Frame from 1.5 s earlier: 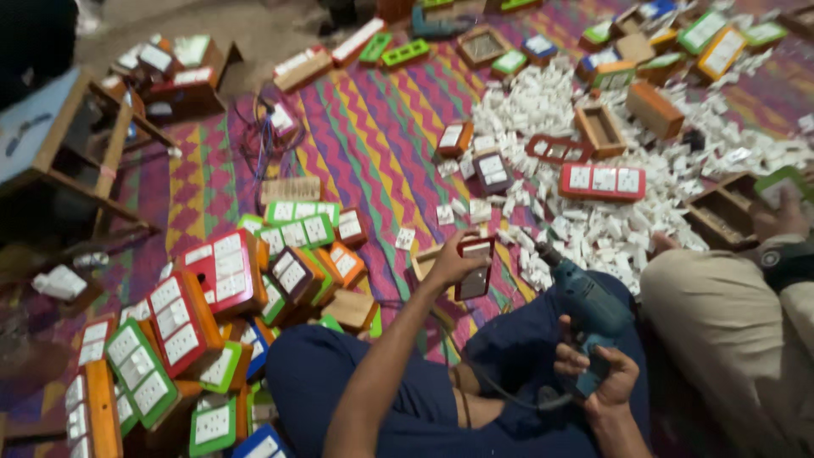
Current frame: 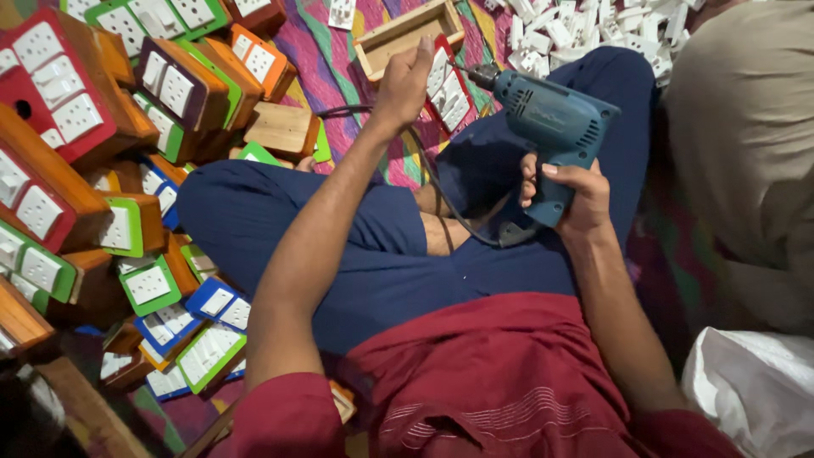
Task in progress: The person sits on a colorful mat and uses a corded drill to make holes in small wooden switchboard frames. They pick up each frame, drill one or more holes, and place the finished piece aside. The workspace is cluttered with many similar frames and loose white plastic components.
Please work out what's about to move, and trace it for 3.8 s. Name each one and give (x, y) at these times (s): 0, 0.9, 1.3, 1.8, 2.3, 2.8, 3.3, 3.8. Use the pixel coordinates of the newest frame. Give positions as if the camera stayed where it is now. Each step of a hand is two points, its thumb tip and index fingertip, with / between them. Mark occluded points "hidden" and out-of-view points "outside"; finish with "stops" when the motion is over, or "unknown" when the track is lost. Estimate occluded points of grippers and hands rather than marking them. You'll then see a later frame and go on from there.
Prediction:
teal corded drill: (553, 121) (560, 122) (562, 120) (551, 126) (533, 128) stops
left hand: (426, 40)/(423, 79) (437, 45)/(426, 77) (437, 48)/(425, 79) (423, 47)/(423, 68) (428, 50)/(429, 60) (430, 53)/(433, 71) (430, 54)/(430, 71) (429, 57)/(427, 76)
right hand: (551, 167)/(535, 135) (559, 154)/(536, 138) (565, 155)/(543, 143) (558, 187)/(530, 139) (544, 190)/(514, 141) (542, 187)/(516, 143) stops

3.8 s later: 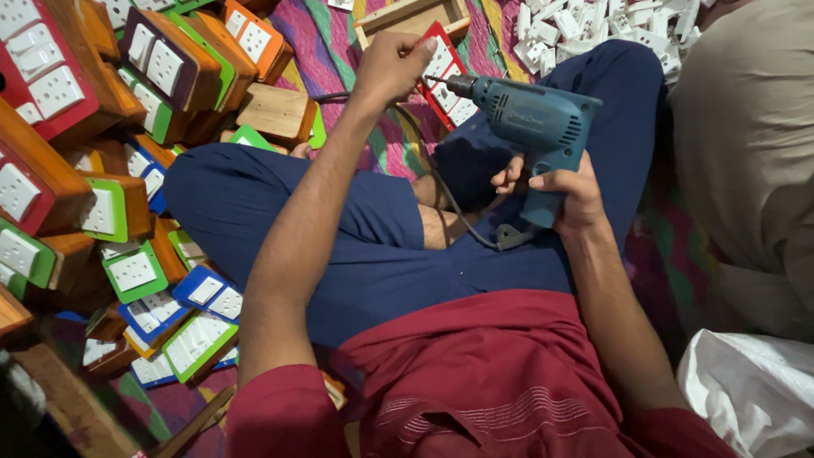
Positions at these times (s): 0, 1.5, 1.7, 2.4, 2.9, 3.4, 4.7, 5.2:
teal corded drill: (537, 121) (520, 130) (520, 127) (522, 130) (528, 122) (526, 129) (532, 114) (520, 117)
red faceplate with white sockets: (445, 79) (442, 56) (439, 56) (439, 58) (435, 75) (425, 86) (421, 79) (406, 85)
left hand: (432, 42)/(428, 62) (428, 31)/(422, 18) (426, 32)/(420, 18) (428, 35)/(424, 21) (429, 43)/(412, 44) (422, 42)/(408, 68) (433, 24)/(434, 49) (425, 17)/(419, 54)
right hand: (540, 181)/(517, 135) (506, 176)/(492, 160) (504, 174)/(494, 170) (505, 176)/(499, 166) (528, 160)/(513, 147) (529, 182)/(512, 147) (521, 154)/(513, 129) (509, 151)/(505, 138)

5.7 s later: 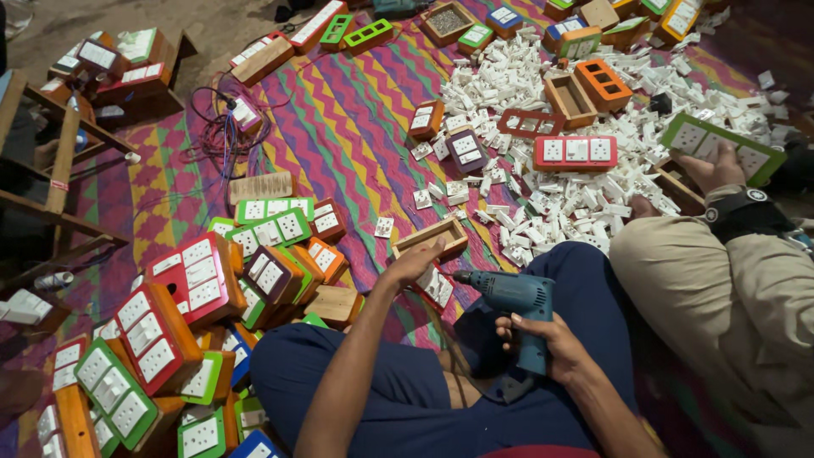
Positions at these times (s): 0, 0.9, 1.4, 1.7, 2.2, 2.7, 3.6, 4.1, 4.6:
teal corded drill: (516, 295) (520, 297) (517, 301) (521, 300) (513, 311) (512, 311) (524, 307) (520, 302) (518, 299)
left hand: (442, 239)/(441, 258) (449, 247)/(427, 270) (433, 245)/(426, 271) (438, 248)/(430, 276) (428, 249)/(422, 282) (430, 249)/(424, 281) (426, 249)/(436, 269) stops
right hand: (516, 318)/(507, 310) (523, 310)/(513, 313) (515, 321)/(515, 321) (527, 324)/(515, 317) (524, 342)/(508, 324) (522, 340)/(509, 326) (531, 339)/(513, 321) (525, 330)/(507, 317) (520, 325)/(510, 319)

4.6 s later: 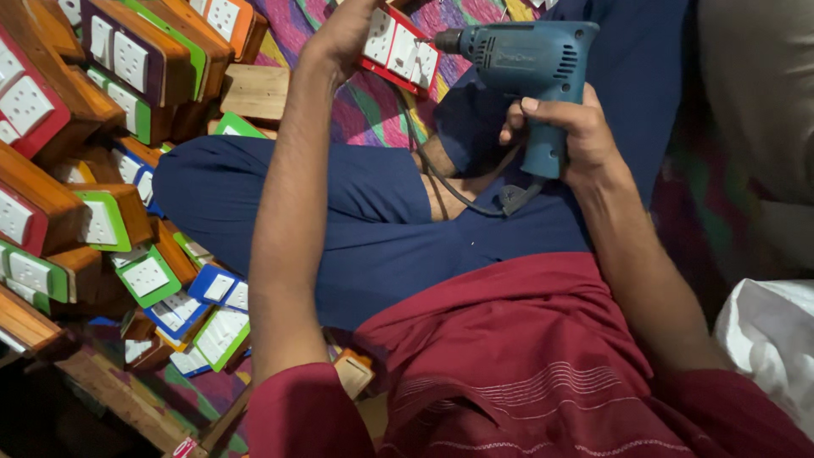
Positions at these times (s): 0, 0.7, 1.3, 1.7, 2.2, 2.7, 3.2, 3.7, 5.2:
teal corded drill: (533, 61) (533, 59) (537, 82) (532, 81) (529, 80) (520, 81) (515, 74) stops
left hand: outside/(407, 13) outside/(407, 24) outside/(407, 22) outside/(407, 24) outside/(408, 25) outside/(407, 33) outside/(407, 17) stops
right hand: (530, 104)/(515, 93) (534, 94)/(509, 79) (549, 131)/(516, 102) (545, 136)/(512, 107) (540, 134)/(510, 106) (521, 123)/(512, 110) (522, 111)/(512, 99) (520, 103)/(510, 92) (522, 106)/(511, 92)

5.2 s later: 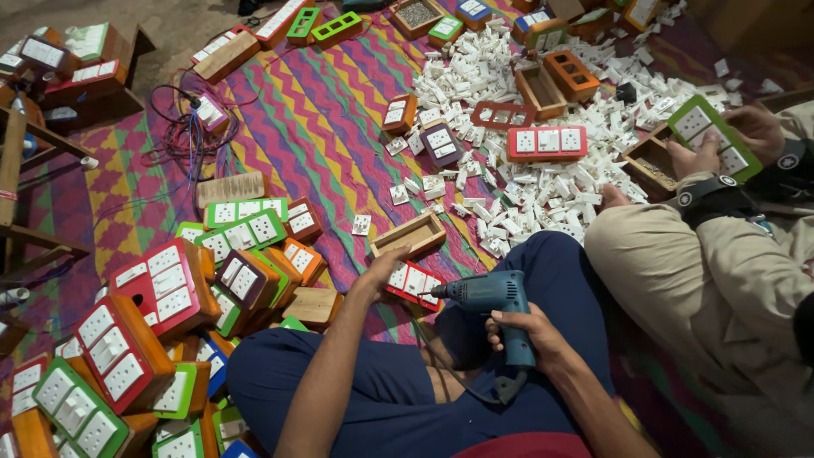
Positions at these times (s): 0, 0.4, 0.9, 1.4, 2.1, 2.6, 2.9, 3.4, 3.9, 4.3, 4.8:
left hand: (410, 244)/(415, 267) (409, 244)/(415, 260) (414, 240)/(421, 259) (414, 240)/(421, 264) (412, 239)/(418, 260) (413, 237)/(417, 251) (413, 238)/(419, 258) (414, 239)/(419, 263) (413, 241)/(417, 255) (409, 239)/(415, 258) (413, 244)/(414, 248)

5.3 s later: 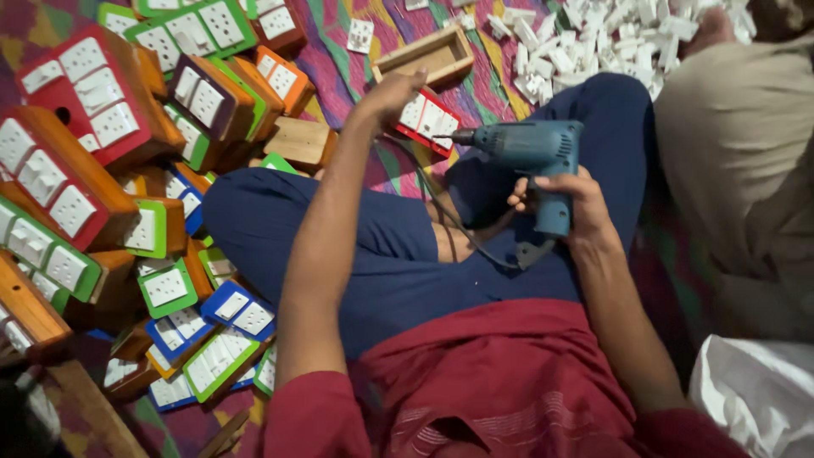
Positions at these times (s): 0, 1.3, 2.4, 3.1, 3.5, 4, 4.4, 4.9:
teal corded drill: (530, 149) (563, 115) (547, 128) (547, 129) (546, 134) stops
red faceplate with white sockets: (426, 121) (448, 111) (439, 102) (443, 104) stops
left hand: (431, 66)/(424, 90) (449, 107)/(442, 97) (441, 56)/(436, 62) (448, 51)/(446, 60) (440, 44)/(450, 51) (437, 46)/(445, 69) stops
right hand: (546, 179)/(526, 167) (567, 153)/(546, 142) (547, 171)/(532, 149) (545, 174)/(533, 146) (549, 181)/(533, 145) stops

